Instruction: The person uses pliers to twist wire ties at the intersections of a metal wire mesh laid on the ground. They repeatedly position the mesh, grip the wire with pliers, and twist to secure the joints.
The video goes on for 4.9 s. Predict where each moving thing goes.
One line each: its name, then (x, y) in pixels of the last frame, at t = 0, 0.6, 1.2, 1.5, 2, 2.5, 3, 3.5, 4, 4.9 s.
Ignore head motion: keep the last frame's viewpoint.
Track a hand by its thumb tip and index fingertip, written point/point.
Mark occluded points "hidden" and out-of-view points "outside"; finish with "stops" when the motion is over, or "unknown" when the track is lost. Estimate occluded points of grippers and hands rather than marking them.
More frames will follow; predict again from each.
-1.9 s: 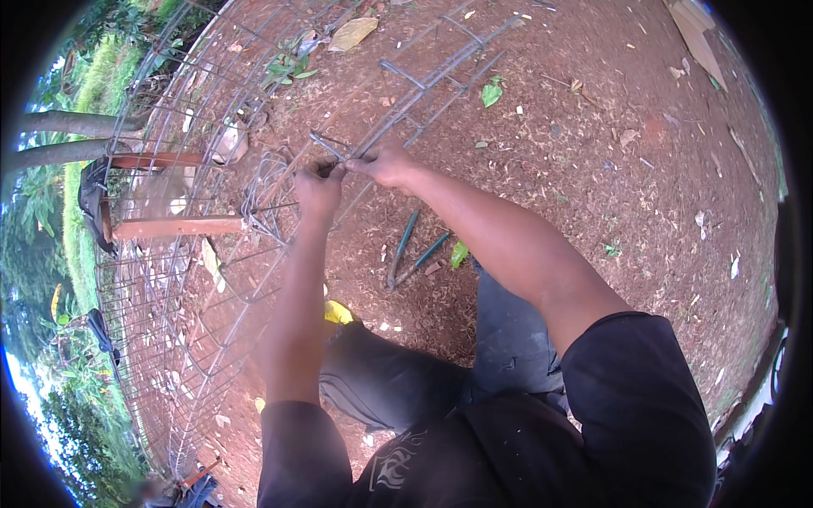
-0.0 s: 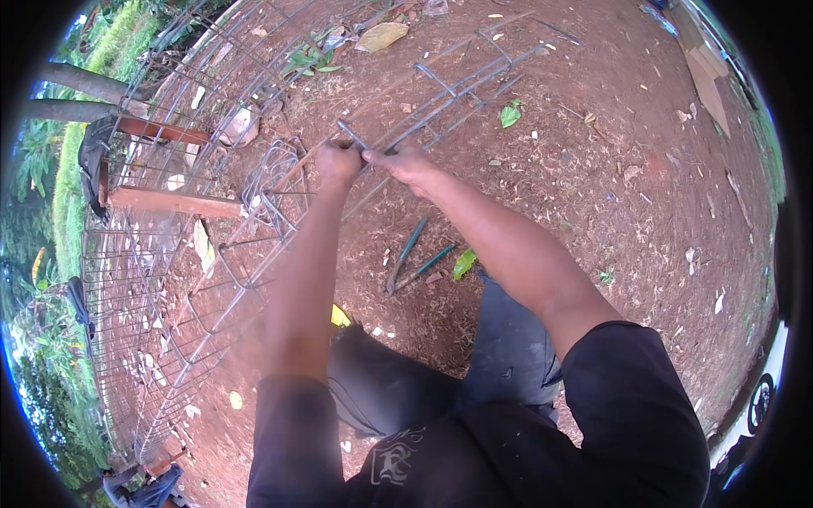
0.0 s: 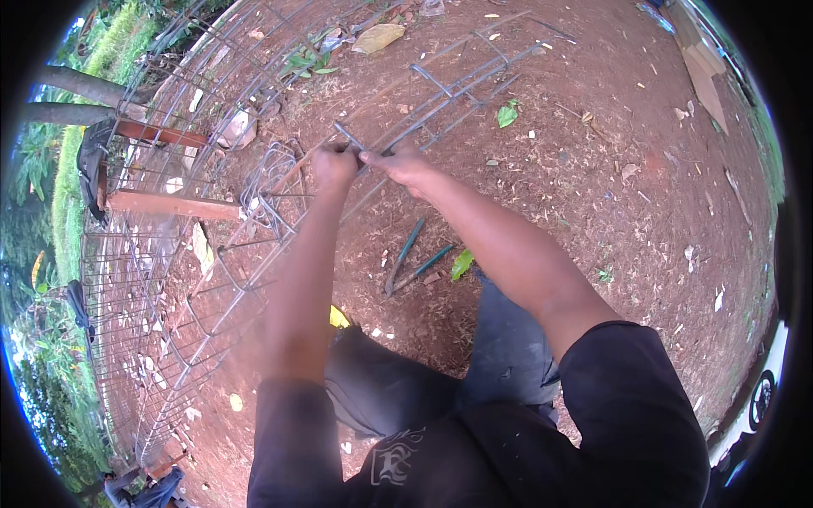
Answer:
green-handled pliers: (410, 263) (410, 263) (410, 263) (410, 263) (410, 263) (410, 263) (410, 263) (410, 263) (410, 263) (432, 258)
left hand: (355, 145)/(350, 151) (376, 160)/(363, 153) (384, 156)/(372, 142) (398, 161)/(383, 145) (403, 158)/(386, 142) (396, 149)/(386, 141) (386, 149)/(380, 145) (391, 138)/(389, 142) (428, 142)/(421, 121) (522, 173)/(522, 169)
right hand: (357, 156)/(370, 161) (361, 150)/(374, 160) (410, 145)/(415, 146) (433, 158)/(441, 153) (358, 127)/(359, 118) (380, 87)/(390, 67) (397, 123)/(394, 115) (407, 148)/(409, 158) (447, 237)/(438, 209) (445, 267)/(443, 246)

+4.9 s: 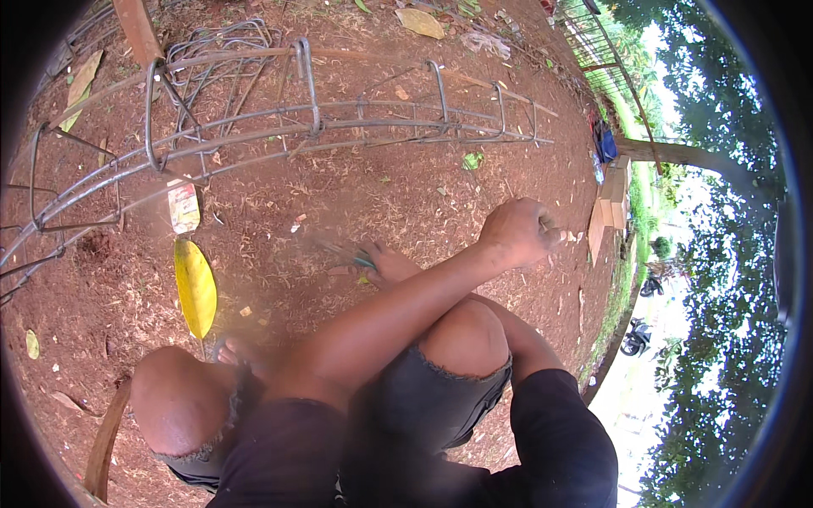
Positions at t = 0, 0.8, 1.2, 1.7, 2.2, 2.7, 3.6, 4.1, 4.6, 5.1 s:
green-handled pliers: (353, 257) (543, 168) (527, 151) (545, 151) (549, 155) (532, 180) (536, 152) (492, 62) (550, 155) (491, 211)
left hand: (561, 239)/(547, 233) (520, 118)/(539, 140) (494, 112)/(519, 125) (528, 123)/(540, 136) (541, 128)/(543, 149) (533, 151)/(520, 162) (504, 112)/(521, 125) (544, 154)/(563, 172) (495, 183)/(512, 188) (461, 192)/(488, 198)
right hand: (363, 272)/(364, 248) (595, 191)/(578, 186) (574, 176)/(567, 171) (581, 189)/(578, 119) (597, 190)/(562, 151) (563, 239)/(558, 170) (603, 185)/(570, 126) (516, 12)/(476, 16) (566, 184)/(563, 182) (502, 240)/(486, 267)

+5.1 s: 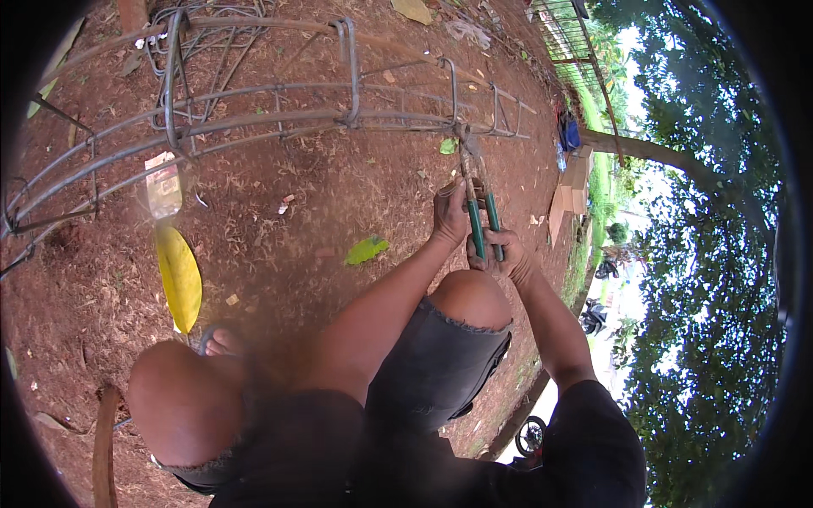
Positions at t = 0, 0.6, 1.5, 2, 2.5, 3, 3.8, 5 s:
green-handled pliers: (478, 197) (504, 188) (402, 169) (467, 204) (493, 199) (516, 186) (527, 103) (511, 194)
left hand: (455, 178)/(478, 185) (526, 165)/(518, 173) (420, 184)/(405, 173) (489, 180)/(480, 193) (514, 178)/(513, 178) (531, 167)/(526, 179) (519, 89)/(550, 104) (528, 168)/(525, 185)
right hand: (492, 225)/(475, 249) (512, 240)/(519, 213) (363, 191)/(362, 182) (465, 251)/(469, 227) (527, 229)/(493, 245) (532, 231)/(537, 215) (585, 89)/(563, 64) (528, 223)/(518, 225)

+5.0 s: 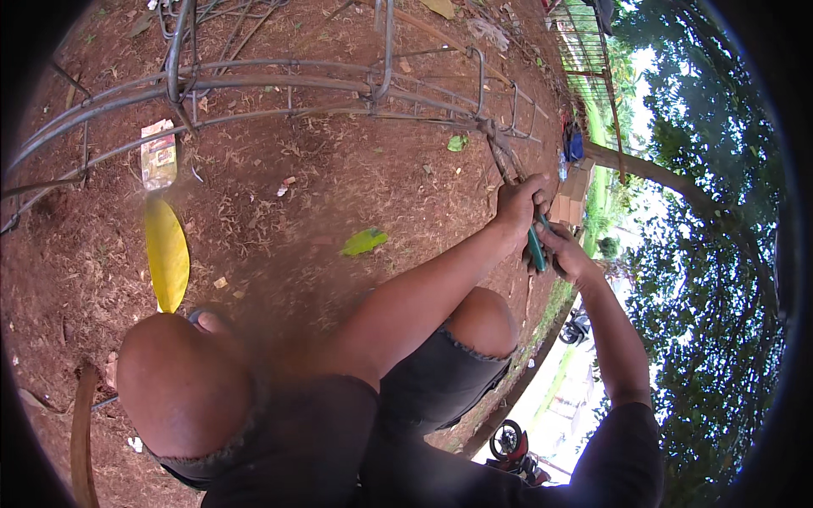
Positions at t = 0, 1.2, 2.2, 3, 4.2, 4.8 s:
green-handled pliers: (522, 201) (554, 154) (543, 196) (549, 104) (530, 62) (554, 105)
left hand: (543, 177)/(538, 193) (567, 133)/(570, 150) (541, 155)/(557, 171) (583, 147)/(596, 166) (375, 67)/(407, 90) (388, 60)/(414, 85)
right hand: (536, 233)/(524, 232) (596, 187)/(593, 169) (570, 215)/(562, 221) (602, 112)/(579, 81) (572, 40)/(559, 34) (596, 116)/(593, 105)

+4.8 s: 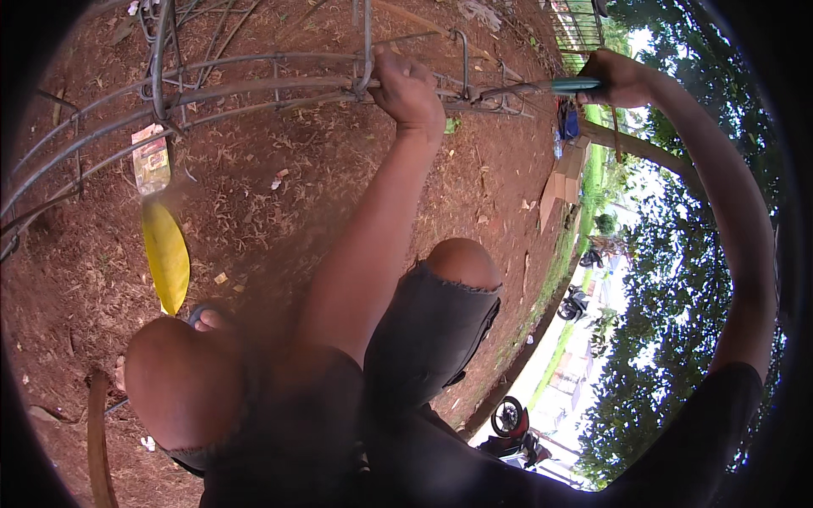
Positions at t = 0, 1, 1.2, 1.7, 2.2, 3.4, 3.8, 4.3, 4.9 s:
green-handled pliers: (544, 88) (507, 177) (503, 169) (515, 183) (503, 177) (458, 188) (485, 172) (467, 176) (445, 188)
left hand: (369, 50)/(396, 74) (518, 146)/(511, 160) (518, 147)/(516, 162) (539, 151)/(530, 166) (520, 157)/(515, 165) (487, 175)/(479, 178) (509, 174)/(500, 178) (487, 171)/(477, 185) (474, 185)/(439, 193)
right hand: (587, 100)/(584, 88) (533, 205)/(519, 198) (513, 221)/(520, 204) (526, 228)/(512, 219) (497, 238)/(496, 225) (458, 236)/(447, 217) (485, 227)/(483, 219) (452, 240)/(470, 205) (454, 243)/(431, 211)

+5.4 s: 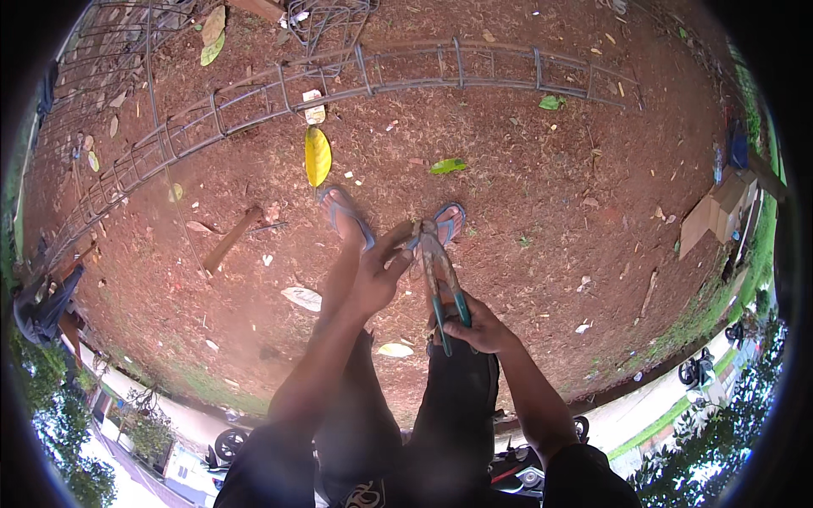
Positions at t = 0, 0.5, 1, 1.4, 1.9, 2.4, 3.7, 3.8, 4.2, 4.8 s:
green-handled pliers: (442, 287) (367, 401) (238, 416) (171, 401) (159, 222) (164, 154) stops
thin tie wire: hidden hidden hidden hidden hidden hidden (81, 265) (88, 261) (93, 261) (104, 255)
left hand: (410, 250)/(405, 224) (329, 384)/(339, 381) (223, 406)/(230, 414) (168, 399)/(168, 399) (118, 326)/(122, 331) (99, 258)/(105, 258) (77, 222)/(78, 223) (74, 220)/(76, 221) (88, 230)/(91, 230) (93, 236)/(98, 238)
right hand: (444, 326)/(435, 286) (401, 423)/(386, 394) (283, 437)/(260, 421) (199, 423)/(196, 412) (169, 244)/(176, 232) (177, 185)/(179, 168) (82, 303)/(84, 289) (89, 300)/(92, 282) (94, 271)/(99, 260) (108, 265)/(111, 267)

